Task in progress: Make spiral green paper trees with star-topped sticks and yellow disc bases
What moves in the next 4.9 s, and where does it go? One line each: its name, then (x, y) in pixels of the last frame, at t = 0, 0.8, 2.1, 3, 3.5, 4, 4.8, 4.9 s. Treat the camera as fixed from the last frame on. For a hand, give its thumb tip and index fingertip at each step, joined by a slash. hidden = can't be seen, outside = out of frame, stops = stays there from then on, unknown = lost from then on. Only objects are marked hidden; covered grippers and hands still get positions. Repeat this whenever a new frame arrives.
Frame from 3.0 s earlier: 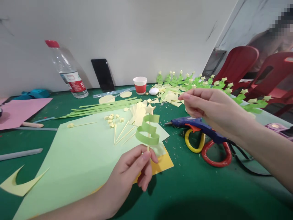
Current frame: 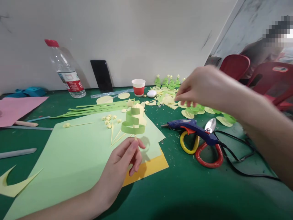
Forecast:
green spiral paper tree with star-topped stick: (135, 121) (137, 123) (142, 128) (155, 127) (169, 113) (175, 112) (161, 134) (157, 134)
pale yellow paper disc: (136, 120) (136, 120) (136, 120) (136, 120) (142, 121) (140, 113) (149, 154) (149, 154)
left hand: (138, 139)/(144, 153) (139, 142)/(146, 155) (146, 150)/(151, 162) (157, 166)/(159, 182) (136, 127)/(142, 128) (141, 115)/(144, 119) (155, 128)/(151, 120) (158, 133)/(153, 125)
right hand: (175, 98)/(180, 98) (157, 105)/(161, 103) (148, 139)/(143, 143) (158, 121)/(162, 127) (167, 105)/(169, 110) (172, 104)/(175, 106) (153, 128)/(160, 127) (152, 131)/(159, 129)

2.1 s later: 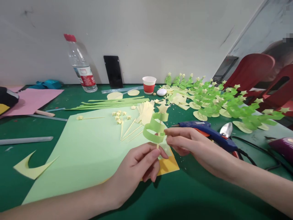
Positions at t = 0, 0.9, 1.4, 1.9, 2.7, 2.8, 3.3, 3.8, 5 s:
green spiral paper tree with star-topped stick: (157, 126) (174, 126) (186, 112) (196, 111) (183, 135) (176, 134) (171, 133) (170, 132) (165, 141)
pale yellow paper disc: (147, 117) (147, 117) (154, 119) (152, 111) (157, 152) stops
left hand: (160, 149)/(164, 163) (171, 167)/(173, 185) (148, 125)/(153, 126) (154, 113)/(155, 117) (172, 127)/(167, 118) (175, 132)/(168, 124) (172, 138)/(168, 141) (171, 134)/(169, 140) (166, 147)/(167, 148)
right hand: (163, 137)/(157, 142) (179, 120)/(182, 127) (185, 103)/(187, 109) (194, 102)/(195, 105) (176, 127)/(180, 126) (175, 130)/(179, 129) (170, 133)/(175, 133) (172, 131)/(179, 132) (210, 137)/(217, 140)

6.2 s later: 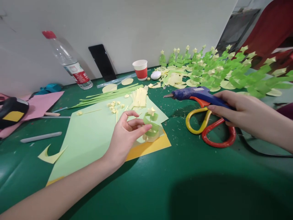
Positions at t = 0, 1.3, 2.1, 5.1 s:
green spiral paper tree with star-topped stick: (151, 121) (147, 122) (142, 121) (141, 119)
blue hot glue gun: (198, 95) hidden (183, 119) (210, 84)
left hand: (151, 125)/(139, 119) (152, 126)/(146, 112) (147, 126)/(141, 113) (145, 123)/(139, 114)

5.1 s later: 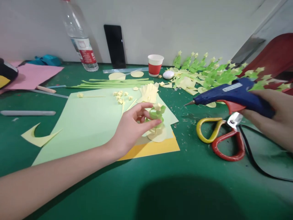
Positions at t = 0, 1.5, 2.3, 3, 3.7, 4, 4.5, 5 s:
green spiral paper tree with star-topped stick: (157, 116) (164, 121) (163, 119) (162, 119) stops
blue hot glue gun: (233, 95) (212, 109) (211, 111) (213, 114) stops
left hand: (161, 121)/(156, 110) (170, 126)/(161, 112) (167, 124)/(159, 110) (168, 125)/(160, 111) stops
right hand: (236, 112)/(238, 106) (216, 119)/(227, 120) (215, 121)/(225, 119) (171, 158)/(161, 142) (171, 158)/(161, 143) (180, 148)/(168, 144) unknown

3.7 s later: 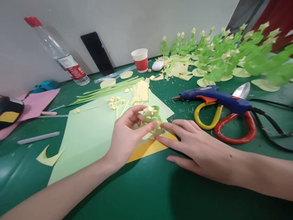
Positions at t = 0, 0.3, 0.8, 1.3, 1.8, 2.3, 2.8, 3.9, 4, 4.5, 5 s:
right hand: (168, 154)/(156, 141) (174, 144)/(162, 141) unknown

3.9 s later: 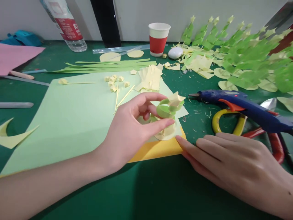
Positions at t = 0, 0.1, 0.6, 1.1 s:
right hand: (193, 151)/(181, 140) (192, 148)/(182, 142) (186, 154)/(171, 140) (183, 155)/(162, 143)

